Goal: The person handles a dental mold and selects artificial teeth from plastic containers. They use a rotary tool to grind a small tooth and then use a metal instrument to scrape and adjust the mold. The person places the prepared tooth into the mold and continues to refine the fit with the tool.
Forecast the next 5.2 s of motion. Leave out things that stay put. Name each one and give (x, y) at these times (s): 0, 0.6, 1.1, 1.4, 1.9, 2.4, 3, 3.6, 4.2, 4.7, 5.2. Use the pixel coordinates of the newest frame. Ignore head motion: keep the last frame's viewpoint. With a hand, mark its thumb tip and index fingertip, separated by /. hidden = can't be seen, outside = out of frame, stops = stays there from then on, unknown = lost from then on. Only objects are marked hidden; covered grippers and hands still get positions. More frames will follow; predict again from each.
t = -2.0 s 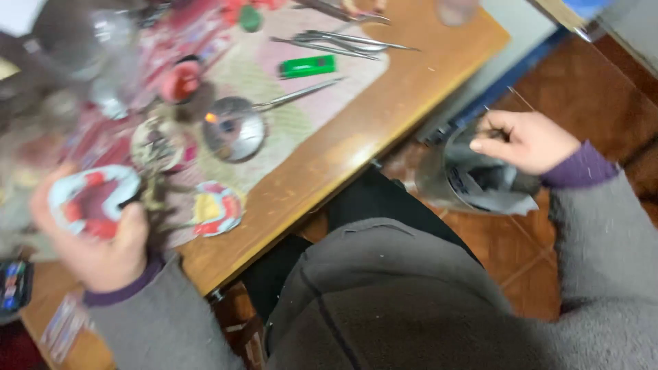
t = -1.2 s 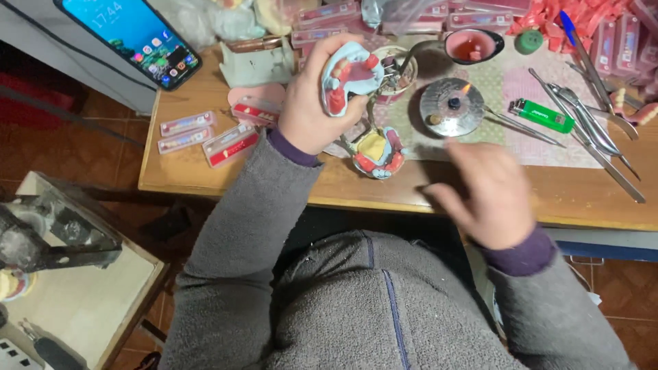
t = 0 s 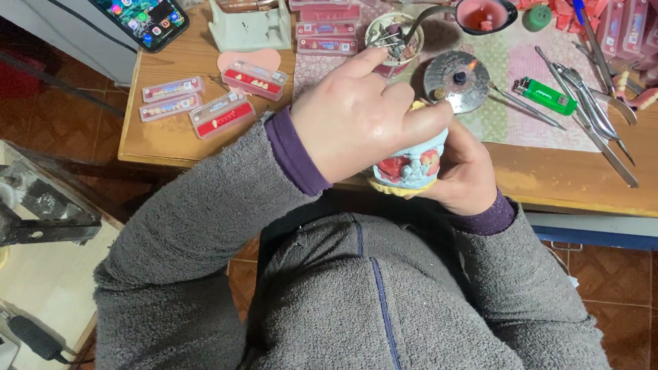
dental mold on brass articulator: (408, 159) (409, 146) (397, 145) (398, 149) (383, 142) stops
clear case with full row of teeth: (171, 107) (171, 107) (171, 107) (171, 107) (171, 107) (194, 129) (209, 131) (213, 175) (264, 175) (271, 173) (272, 169)
clear case with one tooth on red strip: (222, 115) (222, 115) (222, 115) (222, 115) (227, 138) (226, 142) (247, 128) stops
clear case with several teeth on red strip: (253, 80) (253, 80) (253, 80) (253, 80) (253, 80) (253, 105) (245, 96) stops
closed clear tooth case with blue lettering: (172, 89) (172, 89) (172, 89) (172, 89) (172, 89) (172, 89) (169, 116) stops
left hand: (407, 117)/(438, 103) (408, 114)/(441, 103) (398, 119)/(428, 104) (397, 136)/(432, 118) (270, 185)/(236, 133) (210, 162)/(184, 131) (171, 128)/(158, 97) (207, 187)/(197, 168) (259, 190)/(247, 162) (263, 187)/(255, 164) (263, 189)/(256, 164)
right hand: (401, 186)/(414, 111) (398, 184)/(420, 98) (389, 173)/(422, 110) (397, 188)/(424, 129) (312, 235)/(301, 202) (230, 223)/(223, 149) (230, 228)/(215, 162) (221, 191)/(191, 149) (270, 168)/(267, 163) (294, 167)/(281, 159) (292, 176)/(285, 162)

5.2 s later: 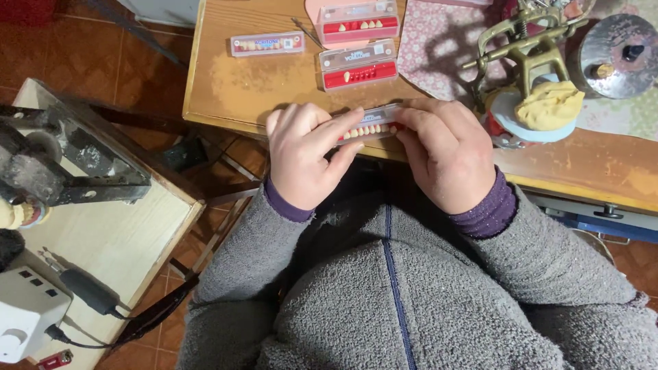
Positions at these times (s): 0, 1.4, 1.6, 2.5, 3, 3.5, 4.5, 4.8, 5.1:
clear case with full row of teeth: (368, 123) (367, 127) (367, 127) (382, 120) (383, 117) (371, 125) (293, 108) (276, 92) (242, 99)
left hand: (359, 145)/(359, 115) (354, 151)/(359, 123) (355, 150)/(358, 123) (376, 127)/(368, 126) (374, 125)/(365, 129) (362, 125)/(373, 117) (297, 124)/(287, 119) (285, 107)/(271, 103) (310, 223)/(297, 220)
right hand: (398, 133)/(400, 114) (394, 138)/(396, 115) (393, 138)/(395, 117) (394, 136)/(389, 107) (393, 135)/(388, 107) (388, 136)/(385, 110) (361, 147)/(353, 100) (353, 151)/(345, 118) (326, 211)/(321, 206)

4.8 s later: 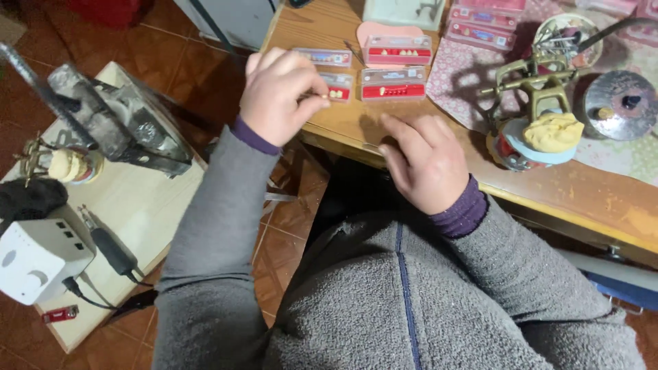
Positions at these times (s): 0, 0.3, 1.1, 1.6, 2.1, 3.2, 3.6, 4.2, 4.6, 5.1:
clear case with full row of teeth: (325, 88) (294, 89) stops
small artificial tooth: hidden (342, 200) hidden hidden hidden (210, 235) (227, 237) (231, 235) stops
corded rotary tool with pink bit: (111, 249) (111, 249) (111, 249) (107, 233) (235, 207) (225, 228) (241, 231) (247, 229) stops
left hand: (329, 103)/(317, 98) (338, 207)/(327, 201) (207, 223)/(206, 226) (143, 229)/(142, 228) (197, 239)/(196, 234) (215, 239)/(202, 230) (232, 238)/(219, 232) (235, 237)/(224, 232) stops
right hand: (384, 151)/(384, 119) (350, 202)/(345, 198) (286, 229)/(287, 233) (388, 148)/(390, 139) (235, 186)/(243, 200) (241, 231)/(234, 223) (241, 243)/(256, 226) (245, 237)/(258, 224) (244, 236)/(261, 220) (250, 229)/(264, 216)

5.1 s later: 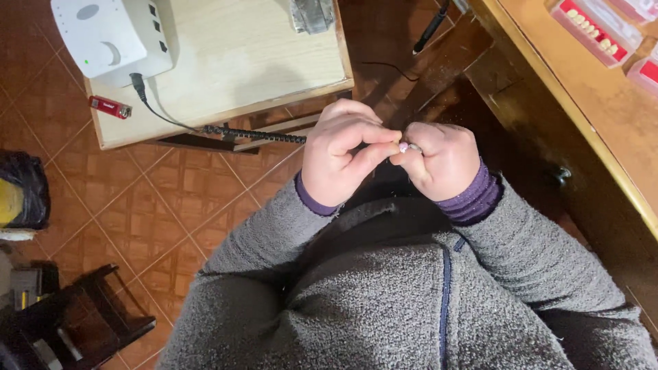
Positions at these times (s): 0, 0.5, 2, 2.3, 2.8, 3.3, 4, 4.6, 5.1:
right hand: (390, 150)/(411, 147) (386, 155)/(411, 150) (387, 160)/(410, 156) (385, 160)/(414, 156) (386, 157)/(414, 153) (390, 158)/(398, 158) (390, 152)/(404, 156) (387, 156)/(416, 150) (390, 152)/(415, 152)

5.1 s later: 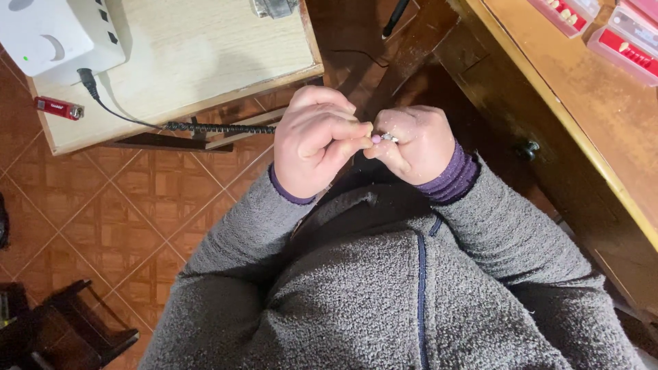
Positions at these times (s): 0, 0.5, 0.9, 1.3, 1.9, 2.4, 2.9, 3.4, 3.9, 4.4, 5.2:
small artificial tooth: (369, 135) (373, 131) (370, 130) (368, 131) (374, 132) (367, 132) (373, 130) (379, 122) (380, 128) (377, 141) (380, 140)
corded rotary tool with pink bit: (394, 139) (415, 126) (410, 129) (411, 135) (397, 134) (392, 133) (398, 132) (424, 127) (420, 128) (408, 140) (405, 140)
left hand: (365, 137)/(361, 129) (373, 136)/(371, 119) (367, 133)/(368, 119) (365, 134)/(366, 121) (369, 137)/(369, 124) (365, 133)/(363, 125) (369, 136)/(370, 121) (372, 132)/(377, 114) (382, 138)/(377, 115) (377, 143)/(375, 129) (379, 143)/(375, 131)
right hand: (362, 145)/(388, 143) (379, 125)/(393, 132) (376, 126)/(388, 135) (376, 136)/(391, 136) (364, 141)/(384, 136) (360, 141)/(383, 136) (365, 136)/(390, 134) (388, 125)/(385, 124) (389, 130)/(384, 130) (375, 153)/(390, 141) (370, 158)/(400, 140)

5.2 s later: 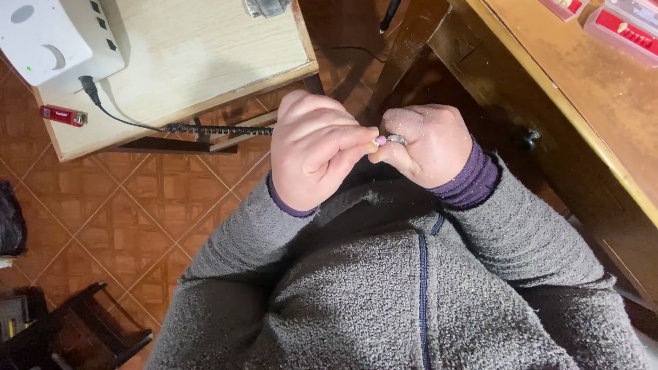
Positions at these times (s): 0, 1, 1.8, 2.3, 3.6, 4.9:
small artificial tooth: (374, 142) (374, 143) (378, 134) hidden hidden outside
corded rotary tool with pink bit: (401, 141) (398, 141) (391, 144) (374, 125) (125, 76) (505, 230)
left hand: (374, 145)/(369, 133) (372, 147)/(370, 138) (369, 144)/(362, 136) (116, 65)/(118, 53) (147, 108)/(145, 98) outside
right hand: (366, 159)/(396, 141) (364, 162)/(391, 141) (380, 133)/(380, 131) (363, 140)/(381, 118) (357, 170)/(345, 154) outside

